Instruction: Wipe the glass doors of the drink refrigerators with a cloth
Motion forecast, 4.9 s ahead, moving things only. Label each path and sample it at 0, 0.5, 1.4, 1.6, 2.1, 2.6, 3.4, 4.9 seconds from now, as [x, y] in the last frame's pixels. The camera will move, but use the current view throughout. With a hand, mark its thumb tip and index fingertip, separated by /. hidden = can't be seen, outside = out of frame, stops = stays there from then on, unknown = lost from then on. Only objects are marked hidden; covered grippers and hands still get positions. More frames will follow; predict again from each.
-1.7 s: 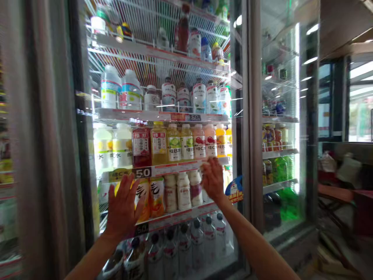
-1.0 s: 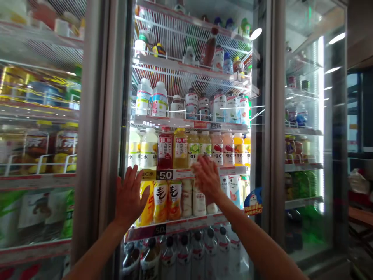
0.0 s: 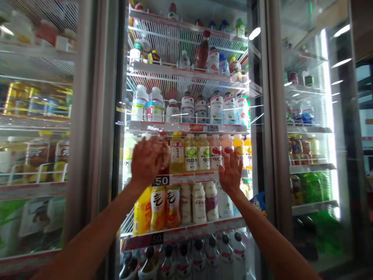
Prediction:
crumpled light-colored cloth: [155, 151] [143, 142] [155, 144] [189, 185] [201, 145] [244, 156] [238, 173] [154, 223]
left hand: [161, 155]/[162, 144] [155, 145]/[154, 133] [164, 159]/[169, 148] [181, 186]/[193, 183] [208, 161]/[213, 151] [244, 164]/[251, 157] [235, 179]/[245, 172] [148, 223]/[158, 215]
right hand: [220, 164]/[223, 150] [221, 168]/[223, 154] [222, 170]/[224, 157] [226, 171]/[226, 157] [246, 174]/[245, 161] [270, 178]/[271, 163] [262, 178]/[265, 163] [202, 169]/[200, 155]

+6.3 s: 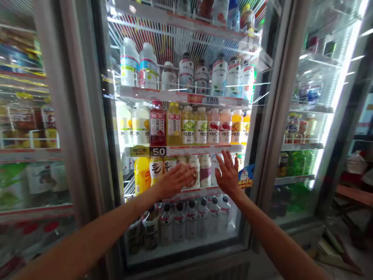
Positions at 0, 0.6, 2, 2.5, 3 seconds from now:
crumpled light-colored cloth: [187, 176] [203, 154] [234, 161] [248, 140] [230, 129]
left hand: [183, 182]/[193, 175] [199, 168]/[208, 162] [231, 167]/[241, 163] [246, 151]/[254, 145] [227, 131]/[235, 125]
right hand: [216, 168]/[216, 155] [233, 173]/[233, 160] [257, 179]/[261, 166] [265, 175]/[271, 162] [241, 144]/[248, 128]

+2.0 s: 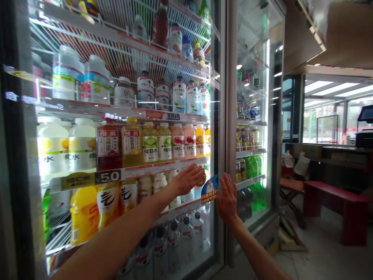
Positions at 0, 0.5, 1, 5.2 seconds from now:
crumpled light-colored cloth: [198, 176] [209, 153] [189, 145] [169, 23]
left hand: [196, 183]/[205, 177] [208, 164]/[214, 158] [187, 147]/[194, 141] outside
right hand: [219, 191]/[220, 178] [225, 186]/[227, 173] [201, 159]/[204, 144] [162, 33]/[164, 20]

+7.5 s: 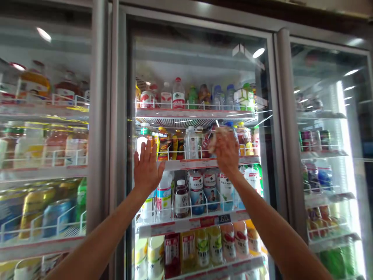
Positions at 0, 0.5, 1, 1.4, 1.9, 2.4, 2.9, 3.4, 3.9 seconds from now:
crumpled light-colored cloth: [221, 139] [224, 135] [199, 149] [168, 130] [174, 131] [163, 133] [152, 143] [173, 154] [191, 174]
left hand: [163, 162]/[155, 144] [163, 164]/[157, 147] [208, 158]/[205, 142] [179, 134]/[177, 124] [181, 135]/[177, 124] [181, 137]/[175, 127] [165, 147]/[159, 136] [176, 166]/[179, 154] [181, 177]/[189, 167]
right hand: [220, 149]/[221, 135] [213, 146]/[214, 131] [202, 164]/[205, 147] [231, 145]/[233, 133] [232, 148]/[235, 133] [238, 149]/[242, 134] [226, 152]/[227, 138] [228, 151]/[227, 139] unknown

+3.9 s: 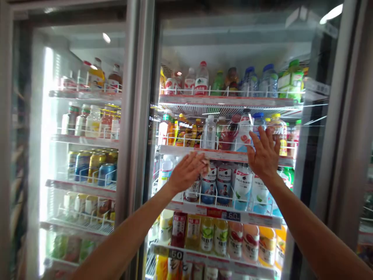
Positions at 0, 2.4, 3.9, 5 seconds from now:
crumpled light-colored cloth: [200, 163] [189, 161] [194, 151] [25, 208]
left hand: [189, 163]/[198, 155] [186, 170]/[193, 158] [150, 225]/[155, 204] outside

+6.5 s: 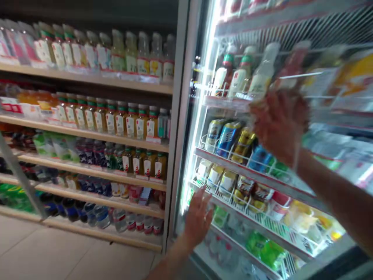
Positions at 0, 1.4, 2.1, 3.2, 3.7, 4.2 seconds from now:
crumpled light-colored cloth: hidden [319, 42] [285, 25] [213, 40] [258, 4] outside
left hand: [210, 210]/[213, 196] [225, 83]/[222, 62] [209, 91]/[206, 69] [229, 37]/[226, 26] outside outside

